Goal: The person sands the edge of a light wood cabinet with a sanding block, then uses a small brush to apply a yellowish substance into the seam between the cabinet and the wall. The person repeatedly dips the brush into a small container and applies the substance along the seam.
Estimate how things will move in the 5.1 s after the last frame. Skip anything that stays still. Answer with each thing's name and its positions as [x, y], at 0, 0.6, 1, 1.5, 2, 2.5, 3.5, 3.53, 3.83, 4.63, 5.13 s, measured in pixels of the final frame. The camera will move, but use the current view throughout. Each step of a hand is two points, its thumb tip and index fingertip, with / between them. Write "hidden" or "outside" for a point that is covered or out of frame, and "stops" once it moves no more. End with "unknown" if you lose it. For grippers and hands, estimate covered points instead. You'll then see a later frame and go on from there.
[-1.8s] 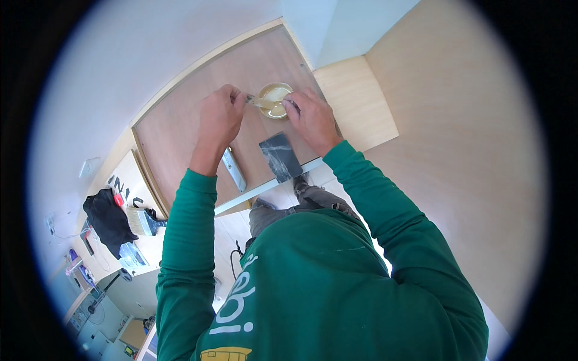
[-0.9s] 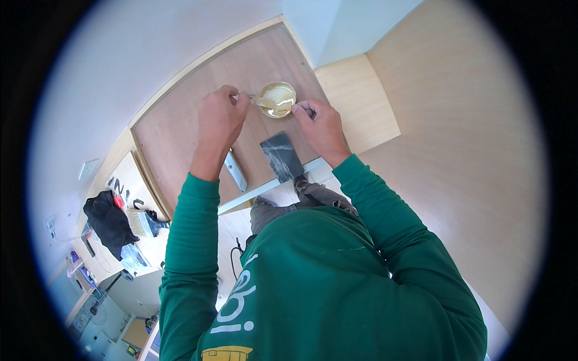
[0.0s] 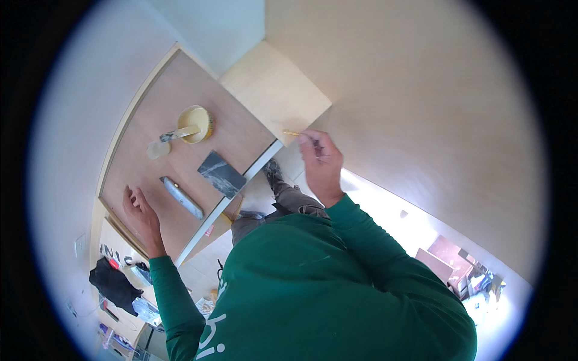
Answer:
small thin yellow brush: [295, 134] [334, 115] [335, 114] [334, 115] [335, 114] [335, 113] [334, 114] [334, 114] [332, 116] stops
left hand: [139, 188]/[129, 185] [150, 195]/[138, 188] stops
right hand: [299, 138]/[300, 136] [338, 122]/[338, 123] stops

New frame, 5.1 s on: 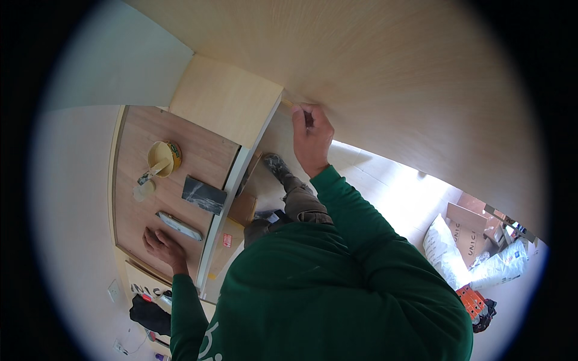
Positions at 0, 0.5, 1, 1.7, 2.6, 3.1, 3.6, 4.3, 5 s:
small thin yellow brush: [290, 104] [290, 102] [289, 105] [293, 124] [269, 122] [264, 115] [267, 122] [290, 211] [294, 211]
left hand: [157, 231]/[145, 228] [157, 231]/[145, 228] [157, 231]/[145, 228] [154, 234]/[142, 231] [242, 110]/[272, 87] [233, 130]/[259, 107] [225, 135]/[247, 110] [252, 114]/[275, 89] [253, 235]/[258, 220]
right hand: [296, 110]/[298, 111] [295, 107]/[296, 108] [293, 108]/[295, 109] [302, 131]/[303, 130] [281, 123]/[280, 120] [276, 116]/[277, 112] [280, 120]/[277, 123] [293, 213]/[294, 211] [297, 213]/[298, 211]

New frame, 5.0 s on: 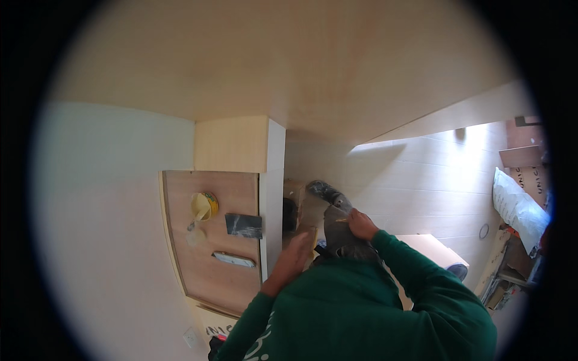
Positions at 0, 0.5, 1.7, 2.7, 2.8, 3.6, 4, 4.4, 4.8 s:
small thin yellow brush: [344, 220] [360, 211] [206, 200] [211, 196] [211, 197] [285, 172] [284, 135] [280, 132] [280, 132]
left hand: [303, 251]/[304, 236] [320, 271]/[319, 268] [205, 265]/[196, 272] [205, 264]/[195, 272] [205, 265]/[195, 272] [202, 269]/[194, 275] stops
right hand: [347, 221]/[348, 219] [365, 211]/[364, 215] [209, 198]/[208, 193] [215, 193]/[213, 191] [216, 194]/[213, 190] [282, 161]/[280, 159] [292, 135]/[290, 134] [287, 133]/[290, 134] unknown

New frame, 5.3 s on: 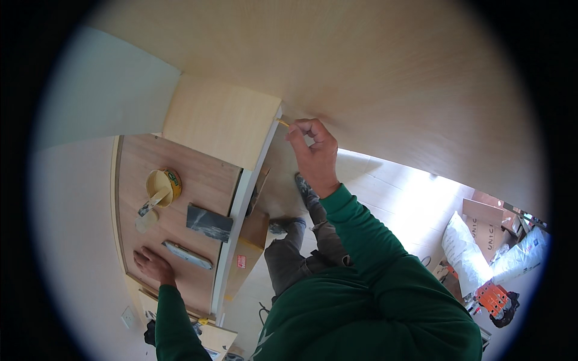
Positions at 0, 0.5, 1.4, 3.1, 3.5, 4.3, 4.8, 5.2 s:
right hand: [292, 129]/[295, 130] [292, 131]/[294, 131] [293, 131]/[294, 131] [290, 131]/[292, 130] [289, 136]/[291, 136] [294, 129]/[288, 142] [291, 131]/[286, 140] [292, 129]/[288, 136]

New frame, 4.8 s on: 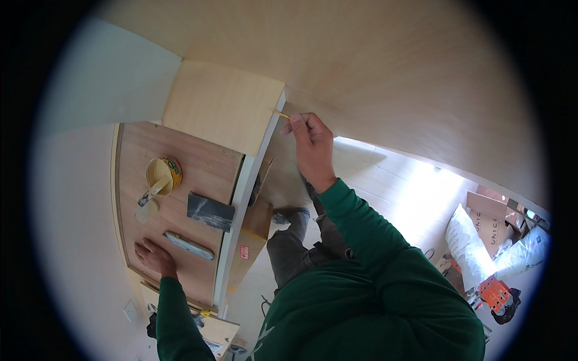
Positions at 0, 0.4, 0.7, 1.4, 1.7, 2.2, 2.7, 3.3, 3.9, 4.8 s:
small thin yellow brush: [284, 116] [285, 113] [287, 111] [286, 116] [288, 112] [286, 118] [281, 125] [283, 131] [278, 133] [277, 134]
right hand: [294, 117]/[289, 126] [296, 114]/[291, 123] [297, 113]/[294, 121] [297, 116]/[293, 125] [297, 114]/[292, 123] [295, 121]/[292, 129] [291, 126]/[289, 134] [291, 132]/[289, 141] [288, 135]/[287, 142] [284, 140]/[283, 139]

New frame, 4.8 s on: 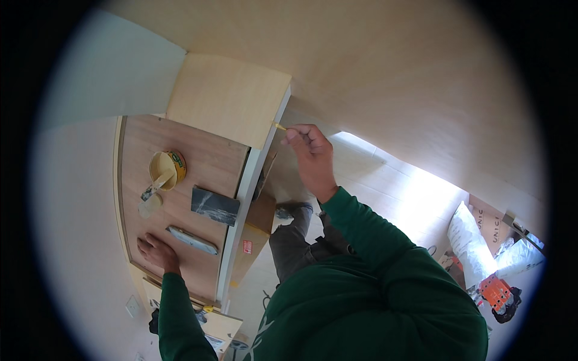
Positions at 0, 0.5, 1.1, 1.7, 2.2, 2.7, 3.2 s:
small thin yellow brush: [282, 127] [278, 138] [279, 134] [276, 147] [277, 146] [273, 149] [272, 156]
right hand: [290, 134]/[288, 132] [288, 142]/[285, 142] [287, 141]/[285, 141] [285, 152]/[283, 151] [284, 153]/[283, 153] [283, 156]/[281, 156] [281, 160]/[280, 159]

